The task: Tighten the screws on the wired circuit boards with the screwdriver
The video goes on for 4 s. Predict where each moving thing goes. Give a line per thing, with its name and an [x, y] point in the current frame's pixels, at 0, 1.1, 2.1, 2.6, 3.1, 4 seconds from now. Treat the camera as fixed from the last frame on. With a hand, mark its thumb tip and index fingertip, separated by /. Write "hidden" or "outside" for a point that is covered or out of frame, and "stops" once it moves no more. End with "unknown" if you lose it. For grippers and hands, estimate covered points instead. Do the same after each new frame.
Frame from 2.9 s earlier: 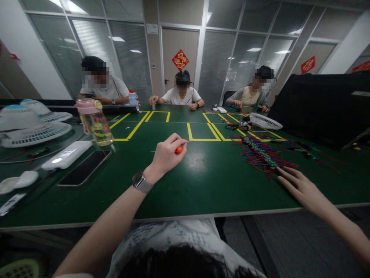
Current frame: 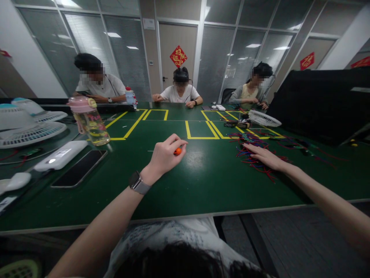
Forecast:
right hand: [250, 154]/[242, 145] [235, 135]/[234, 132] [230, 139]/[229, 133] [228, 139]/[226, 134] [231, 137]/[227, 136] [232, 138]/[229, 137]

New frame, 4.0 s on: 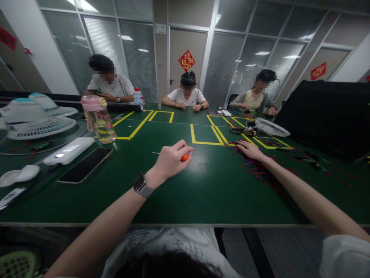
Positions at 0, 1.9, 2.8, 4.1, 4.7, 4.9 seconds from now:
small circuit board with wires: [234, 144] [231, 143] [193, 143] [184, 179] stops
left hand: [190, 153]/[192, 151] [190, 153]/[193, 151] [191, 152]/[193, 150] [185, 137]/[186, 143] [188, 140]/[194, 144] [193, 143]/[194, 142]
right hand: [237, 145]/[234, 143] [233, 140]/[227, 140] [199, 145]/[195, 144] [186, 183]/[184, 179] stops

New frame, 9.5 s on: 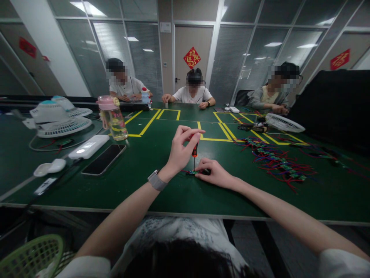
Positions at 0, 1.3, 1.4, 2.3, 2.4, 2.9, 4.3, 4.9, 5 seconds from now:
left hand: [198, 135]/[204, 133] [202, 138]/[205, 133] [199, 136]/[206, 130] [197, 135]/[205, 130] [197, 135]/[204, 127] [198, 136]/[205, 128] [202, 138]/[207, 131] [208, 141]/[206, 136] [210, 144]/[208, 140]

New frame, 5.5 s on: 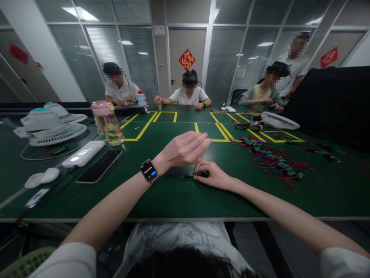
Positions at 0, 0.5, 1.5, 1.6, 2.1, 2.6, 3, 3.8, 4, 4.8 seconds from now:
orange and black screwdriver: [199, 158] [198, 161] [198, 162] [198, 162] [197, 154] [194, 154] [191, 154] [190, 154] [191, 154] [195, 156]
left hand: [204, 152]/[213, 146] [209, 162]/[208, 153] [207, 159]/[214, 150] [208, 161]/[211, 150] [207, 147]/[209, 141] [196, 141]/[201, 135] [196, 142]/[198, 136] [197, 143]/[199, 137] [192, 138]/[200, 132] [199, 147]/[206, 137]

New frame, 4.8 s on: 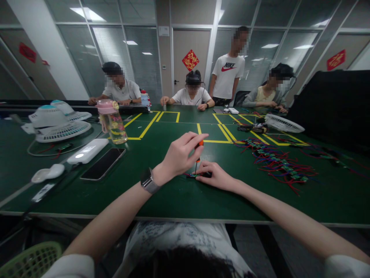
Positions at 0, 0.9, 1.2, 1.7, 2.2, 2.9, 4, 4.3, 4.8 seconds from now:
orange and black screwdriver: [198, 156] [199, 157] [199, 157] [199, 158] [192, 152] [199, 155] [193, 155] stops
left hand: [203, 147]/[209, 137] [208, 151]/[211, 141] [206, 149]/[211, 140] [207, 147]/[213, 142] [193, 136]/[200, 130] [207, 146]/[210, 139] [194, 143]/[200, 134] stops

